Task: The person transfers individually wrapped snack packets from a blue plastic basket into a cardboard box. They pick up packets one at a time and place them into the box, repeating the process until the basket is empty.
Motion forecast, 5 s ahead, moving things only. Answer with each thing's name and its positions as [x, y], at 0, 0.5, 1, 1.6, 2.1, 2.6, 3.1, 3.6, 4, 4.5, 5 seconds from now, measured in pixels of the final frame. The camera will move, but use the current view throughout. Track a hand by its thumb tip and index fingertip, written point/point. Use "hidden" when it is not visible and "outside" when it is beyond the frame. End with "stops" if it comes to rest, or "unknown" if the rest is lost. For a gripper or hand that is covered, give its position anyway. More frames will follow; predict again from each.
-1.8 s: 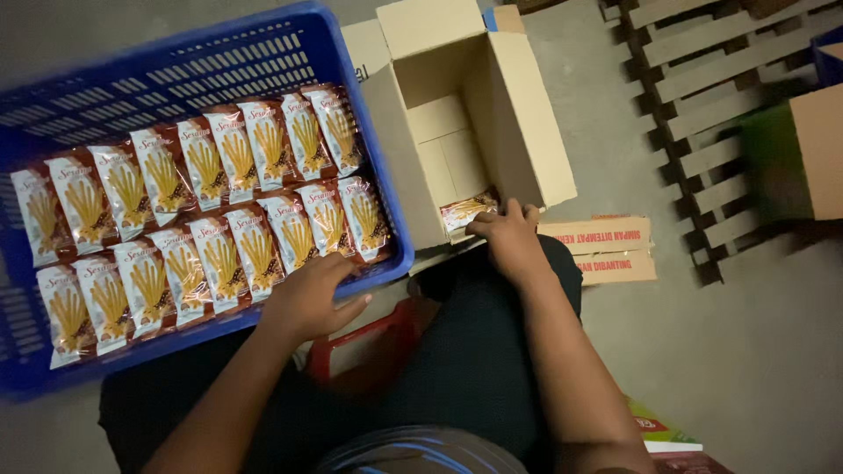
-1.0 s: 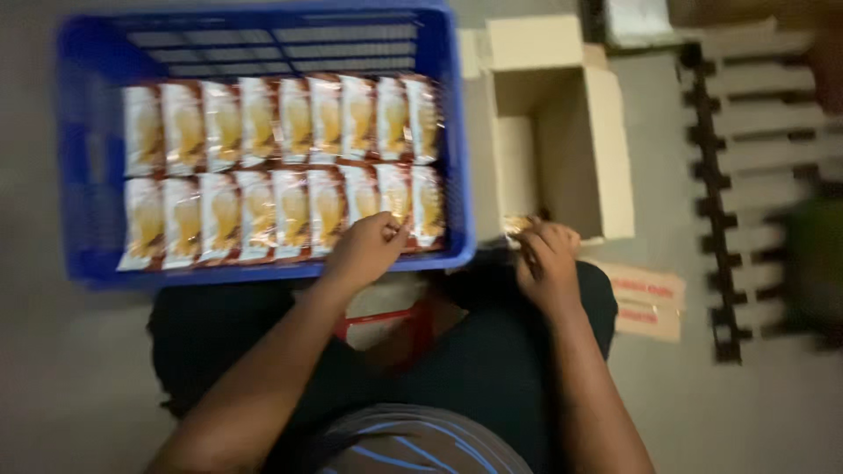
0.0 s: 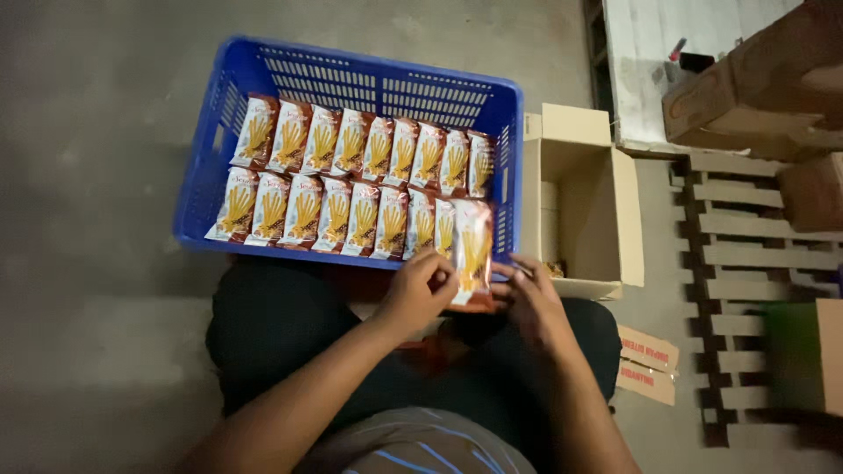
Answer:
blue plastic basket: [353, 158] [353, 158] [353, 158] [353, 158] [353, 158] [353, 158] [353, 158] [380, 165] [379, 161] [392, 157] [377, 157]
white and brown snack packet: [472, 254] [552, 281] [554, 236] [513, 260] [529, 257] [530, 257] [550, 244] stops
left hand: [451, 276]/[447, 277] [457, 275]/[450, 266] [447, 282]/[438, 275] [402, 299]/[421, 281] [413, 305]/[427, 278] [422, 297]/[427, 274] [449, 275]/[437, 261] [233, 218]/[216, 204] [200, 224]/[190, 214] [209, 203]/[200, 195] [190, 206]/[193, 209]
right hand: [515, 272]/[510, 257] [564, 269]/[556, 262] [542, 234]/[540, 226] [504, 257]/[492, 253] [510, 268]/[503, 247] [515, 293]/[506, 245] [540, 223]/[544, 207] [491, 258]/[495, 226] [500, 238]/[514, 212] [525, 226]/[531, 209] [517, 222]/[525, 205]

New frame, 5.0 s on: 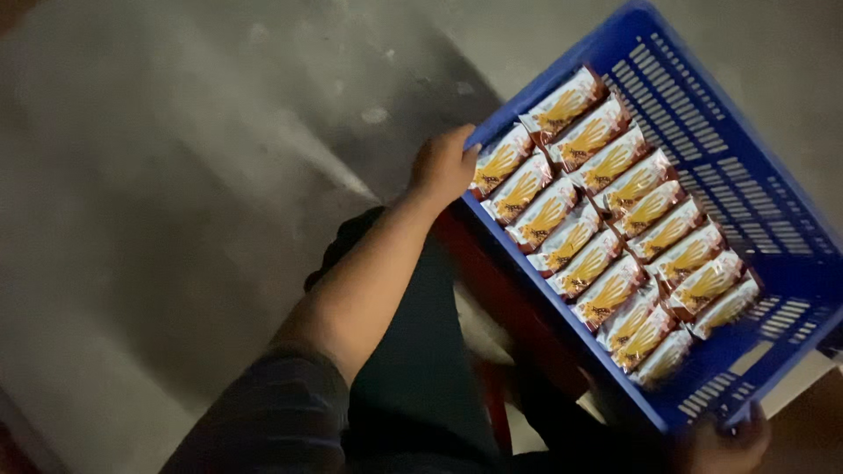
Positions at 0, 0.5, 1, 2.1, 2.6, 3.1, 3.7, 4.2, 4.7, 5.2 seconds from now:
blue plastic basket: [648, 224] [652, 222] [628, 224] stops
white and brown snack packet: [631, 319] [631, 319] [631, 319] [698, 348] outside outside [752, 436] [702, 407] [720, 421] [761, 437]
left hand: [478, 145]/[475, 148] [503, 166]/[522, 133] [534, 216]/[531, 211] [680, 347]/[679, 346] [733, 454]/[739, 450] outside/[727, 473] [637, 387]/[623, 369] [641, 383]/[635, 379] [650, 389]/[644, 385] [671, 395]/[656, 385]
right hand: [721, 404]/[753, 403] [688, 392]/[728, 373] [693, 410]/[687, 402] [735, 466]/[732, 453] outside outside [752, 436]/[757, 423] [696, 412]/[705, 391] [698, 398]/[721, 383] [799, 458]/[810, 443]

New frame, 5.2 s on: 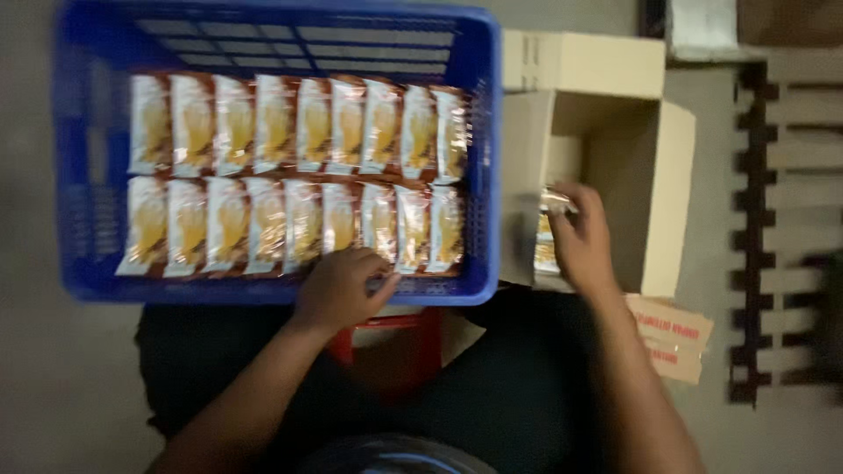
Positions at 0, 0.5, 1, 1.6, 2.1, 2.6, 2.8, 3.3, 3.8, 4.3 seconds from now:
white and brown snack packet: [341, 221] [341, 221] [346, 224] [408, 262] [529, 274] [573, 184] [549, 171] [545, 176] [548, 176] [562, 171]
left hand: [398, 275]/[389, 275] [355, 241]/[350, 242] [331, 244]/[330, 246] [389, 290]/[384, 278] [382, 284]/[376, 275] [372, 274]/[370, 277] [362, 277]/[358, 274] [361, 278]/[361, 273] [362, 278]/[363, 273] [375, 266]/[358, 278]
right hand: [553, 210]/[555, 187] [430, 291]/[434, 266] [436, 286]/[436, 274] [426, 284]/[430, 248] [540, 282]/[539, 263] [592, 182]/[583, 171] [574, 171]/[551, 160] [534, 173]/[538, 161] [517, 175]/[536, 141] [495, 250]/[514, 210]

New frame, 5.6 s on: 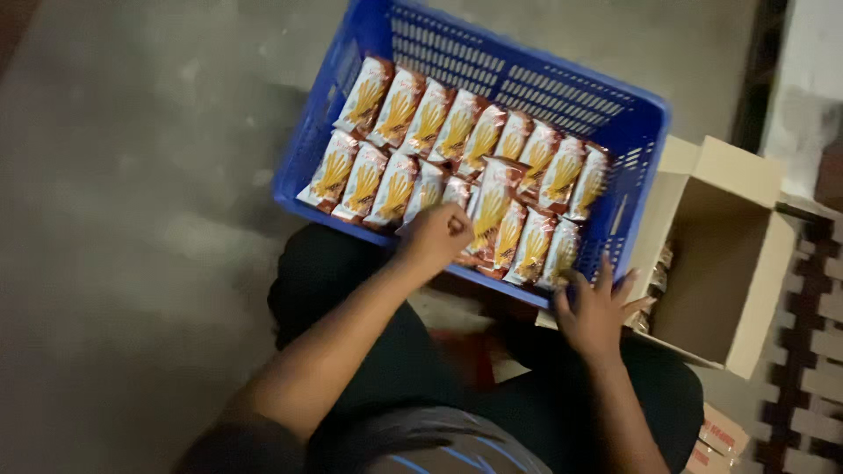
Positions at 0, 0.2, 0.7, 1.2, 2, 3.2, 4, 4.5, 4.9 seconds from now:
white and brown snack packet: [491, 208] [538, 251] [627, 339] [678, 235] [646, 227] [654, 228] [673, 226] stops
left hand: [470, 232]/[467, 229] [509, 267]/[505, 268] [548, 298]/[538, 298] [502, 273]/[495, 268] [497, 268]/[491, 269] [491, 270]/[488, 270] [509, 271]/[514, 270] [423, 203]/[414, 201] [421, 216]/[404, 216]
right hand: [560, 295]/[567, 276] [582, 291]/[588, 267] [646, 341]/[642, 326] [693, 241]/[687, 219] [634, 232]/[638, 214] [614, 242]/[627, 215] [563, 299]/[571, 284] [560, 295]/[555, 281] [561, 292]/[552, 280]

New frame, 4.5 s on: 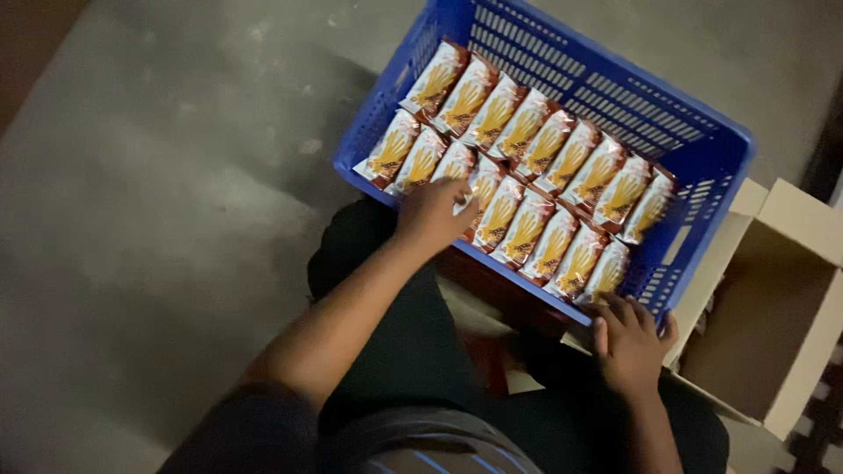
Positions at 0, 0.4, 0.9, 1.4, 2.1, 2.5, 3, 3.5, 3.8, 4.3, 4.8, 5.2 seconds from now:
white and brown snack packet: [482, 191] [479, 198] [527, 204] [621, 351] [697, 343] [652, 334] [662, 335] [715, 331] stops
left hand: [477, 201]/[467, 197] [468, 213]/[451, 210] [501, 220]/[496, 225] [605, 357]/[601, 351] [538, 273]/[532, 272] [521, 269]/[517, 267] [527, 271]/[523, 268] [540, 271]/[531, 269] [549, 270]/[546, 261] [540, 245]/[539, 250] [455, 183]/[436, 184] [446, 184]/[441, 183]
right hand: [598, 320]/[594, 305] [601, 318]/[592, 303] [595, 311]/[600, 293] [638, 355]/[661, 331] [700, 339]/[695, 329] [632, 340]/[641, 340] [628, 343]/[635, 325] [760, 327]/[754, 319] [668, 333]/[688, 312] [598, 324]/[601, 312] [616, 321]/[606, 309] [617, 321]/[614, 310]

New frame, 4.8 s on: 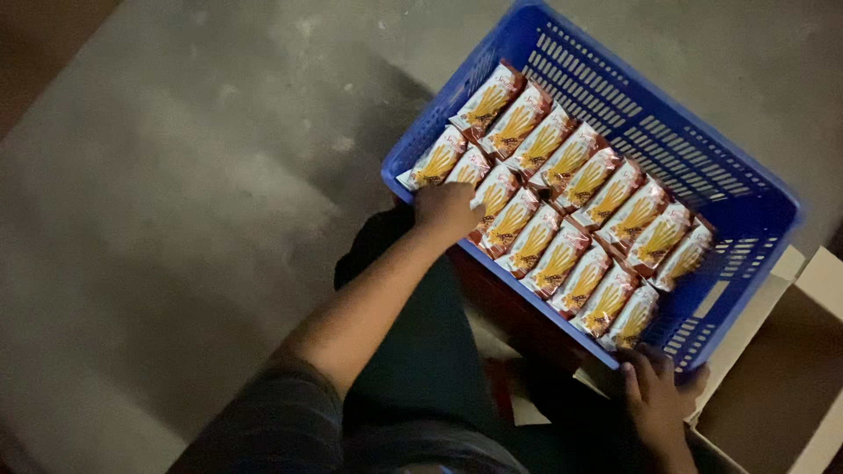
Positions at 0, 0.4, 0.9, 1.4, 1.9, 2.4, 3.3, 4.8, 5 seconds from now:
white and brown snack packet: [494, 196] [495, 199] [613, 331] [780, 420] [705, 363] [693, 360] [703, 364] hidden hidden
left hand: [485, 206]/[465, 204] [477, 206]/[471, 204] [574, 339]/[574, 323] [576, 309]/[579, 303] [565, 305]/[555, 301] [556, 299]/[548, 296] [558, 304]/[551, 302] [432, 197]/[439, 189] [457, 177]/[455, 177]
right hand: [628, 367]/[619, 352] [630, 367]/[626, 354] [624, 354]/[640, 337] [787, 439]/[813, 433] [716, 383]/[696, 367] [684, 373]/[684, 360] [666, 375]/[679, 350] [603, 378]/[625, 343] [603, 385]/[627, 343]

